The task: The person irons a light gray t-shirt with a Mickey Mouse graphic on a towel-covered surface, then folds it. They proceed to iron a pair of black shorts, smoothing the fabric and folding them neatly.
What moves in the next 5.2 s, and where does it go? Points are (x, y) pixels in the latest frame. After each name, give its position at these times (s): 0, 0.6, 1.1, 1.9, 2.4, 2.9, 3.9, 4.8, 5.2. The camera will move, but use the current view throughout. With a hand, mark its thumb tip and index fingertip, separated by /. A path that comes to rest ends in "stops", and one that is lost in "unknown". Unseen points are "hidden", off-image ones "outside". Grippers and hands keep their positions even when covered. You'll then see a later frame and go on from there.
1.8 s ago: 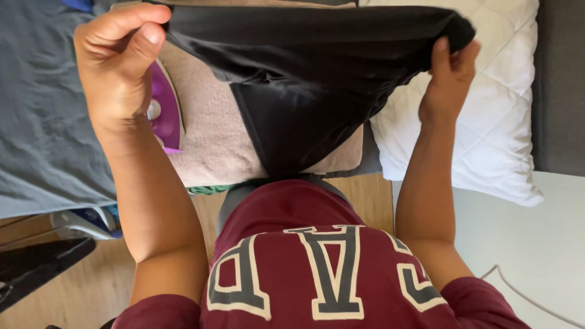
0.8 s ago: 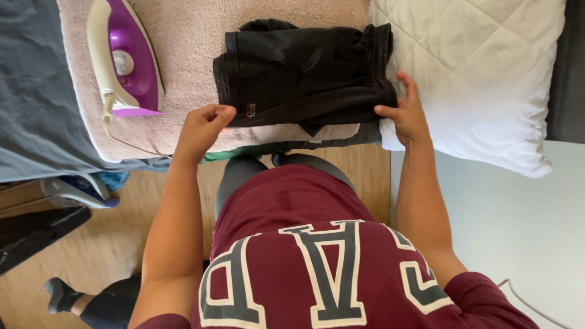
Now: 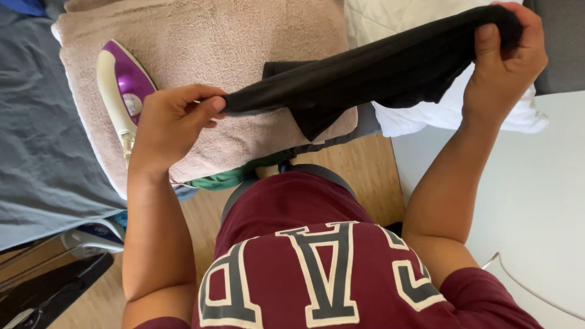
black shorts: (366, 75) (296, 97) (254, 60) (244, 63) (252, 76) (258, 66) stops
purple and white iron: (126, 96) (126, 96) (126, 96) (126, 96) (126, 96) (126, 96) (183, 107) (168, 81) (164, 63)
left hand: (222, 105)/(226, 90) (119, 117)/(127, 111) (104, 69)/(98, 62) (167, 130)/(154, 119) (203, 133)/(194, 116) (229, 134)/(191, 113) (205, 90)/(192, 72) (181, 60)/(160, 41) (183, 42)/(151, 16)
right hand: (482, 19)/(497, 8) (426, 55)/(441, 29) outside (339, 81)/(346, 68) (323, 105)/(330, 76) (283, 141)/(284, 106) (321, 86)/(342, 91) (329, 79)/(329, 86) (322, 85)/(323, 88)

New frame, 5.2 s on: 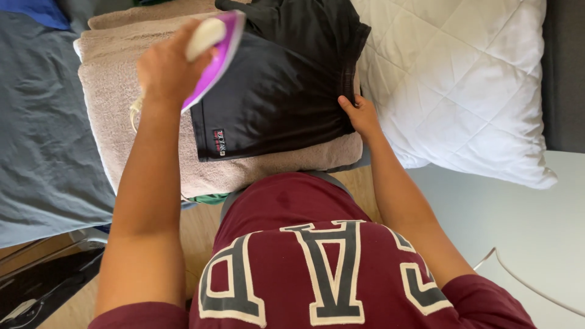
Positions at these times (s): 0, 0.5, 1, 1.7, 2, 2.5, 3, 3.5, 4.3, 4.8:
black shorts: (288, 78) (288, 78) (288, 78) (288, 78) (288, 78) (288, 78) (288, 78) (279, 69) (280, 101) (281, 92)
purple and white iron: (201, 62) (234, 100) (184, 88) (179, 132) (181, 96) (204, 89) (162, 91) (138, 86) stops
left hand: (218, 45)/(193, 19) (252, 101)/(252, 79) (190, 79)/(173, 57) (189, 120)/(171, 108) (190, 79)/(167, 61) (214, 70)/(195, 62) (164, 65)/(138, 55) (213, 153)/(225, 130) (207, 175)/(215, 171) (222, 36)/(224, 35)
right hand: (342, 100)/(342, 103) (340, 94)/(340, 105) (336, 99)/(340, 103) (341, 103)/(343, 110) (339, 101)/(341, 102) (342, 101)/(342, 103) (342, 101)/(343, 107) (344, 136)/(327, 122) (338, 153)/(323, 147) (359, 78)/(367, 79)

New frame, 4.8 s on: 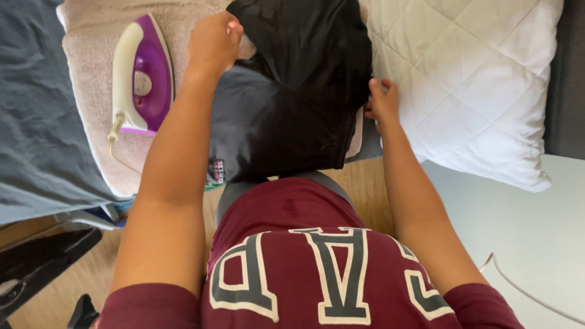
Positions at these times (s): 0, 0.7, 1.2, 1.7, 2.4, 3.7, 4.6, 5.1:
black shorts: (292, 91) (300, 75) (303, 73) (305, 38) (434, 59) (296, 32) (285, 56) (285, 56)
purple and white iron: (143, 79) (143, 79) (143, 79) (143, 79) (143, 79) (143, 79) (189, 62) (203, 94)
left hand: (234, 30)/(236, 29) outside outside unknown
right hand: (375, 80)/(382, 81) (384, 76)/(377, 83) (386, 84)/(384, 88) (406, 42)/(432, 29) outside (292, 120)/(285, 101) (307, 106)/(316, 108) (294, 126)/(308, 95)

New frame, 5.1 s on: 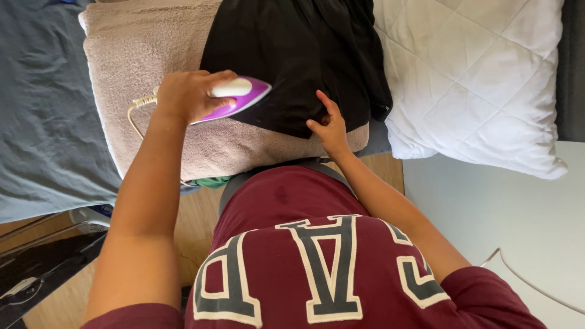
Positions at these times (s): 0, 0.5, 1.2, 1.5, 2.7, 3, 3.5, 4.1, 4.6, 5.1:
black shorts: (297, 55) (297, 55) (297, 55) (288, 58) (277, 82) (277, 82) (277, 82) (277, 82) (277, 82) (298, 85)
purple and white iron: (219, 97) (237, 87) (148, 78) (143, 83) (155, 75) (207, 73) (219, 100) (222, 120) (152, 98) (151, 118)
left hand: (230, 95)/(231, 74) (249, 94)/(248, 67) (152, 62)/(115, 40) (204, 107)/(221, 82) (156, 62)/(126, 29) (222, 57)/(205, 32) (241, 83)/(233, 59) (255, 114)/(251, 91) (171, 78)/(149, 54) (245, 29)/(230, 12)
right hand: (306, 123)/(318, 92) (307, 132)/(322, 91) (311, 126)/(321, 94) (300, 132)/(287, 115) (298, 109)/(288, 85) (293, 115)/(291, 81) (294, 122)/(290, 81) (295, 124)/(297, 73) (298, 88)/(299, 68) (359, 20)/(375, 0)

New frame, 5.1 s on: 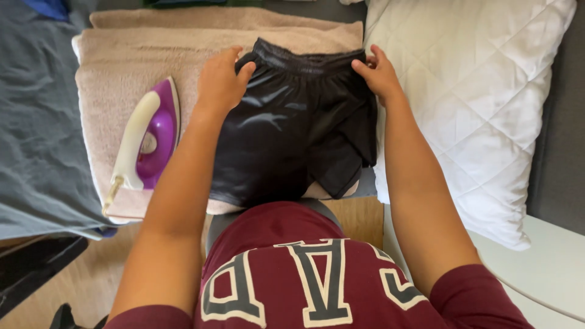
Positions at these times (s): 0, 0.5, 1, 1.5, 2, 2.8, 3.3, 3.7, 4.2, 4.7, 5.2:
black shorts: (297, 123) (302, 128) (349, 70) (322, 137) (291, 239) (242, 258) (265, 218) (236, 217) (242, 128) (257, 82) (268, 117)
left hand: (249, 67)/(236, 50) (252, 57)/(248, 51) outside (264, 31)/(236, 6) (294, 63)/(266, 49) (232, 103)/(273, 87) (275, 99)/(264, 68) (211, 48)/(207, 48) (155, 44)/(154, 84) unknown
right hand: (355, 65)/(370, 48) (356, 68)/(365, 62) outside (351, 127)/(347, 54) (310, 220)/(305, 178) (250, 262)/(212, 277) (297, 98)/(281, 92) (331, 77)/(329, 75) (318, 118)/(315, 112) (367, 82)/(371, 60) (348, 96)/(347, 77)

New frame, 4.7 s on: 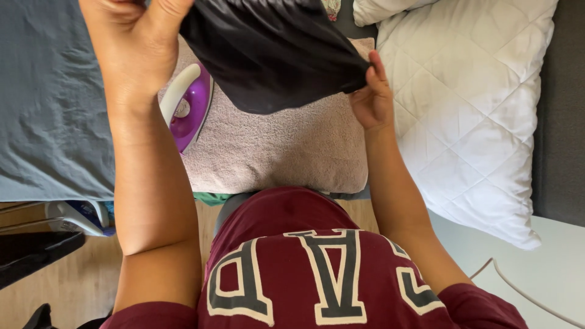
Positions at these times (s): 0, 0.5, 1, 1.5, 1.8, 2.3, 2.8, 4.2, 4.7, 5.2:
black shorts: (270, 55) (283, 54) (267, 60) (293, 22) (296, 76) (297, 95) (293, 95) (292, 98) (289, 97) (296, 94)
right hand: (368, 70)/(372, 51) (350, 81)/(350, 62) (322, 84)/(316, 65) (384, 3)/outside (343, 97)/(333, 93) (327, 135)/(321, 130) (318, 142)/(317, 136) (324, 135)/(327, 128) (302, 95)/(311, 103) (320, 84)/(326, 87)

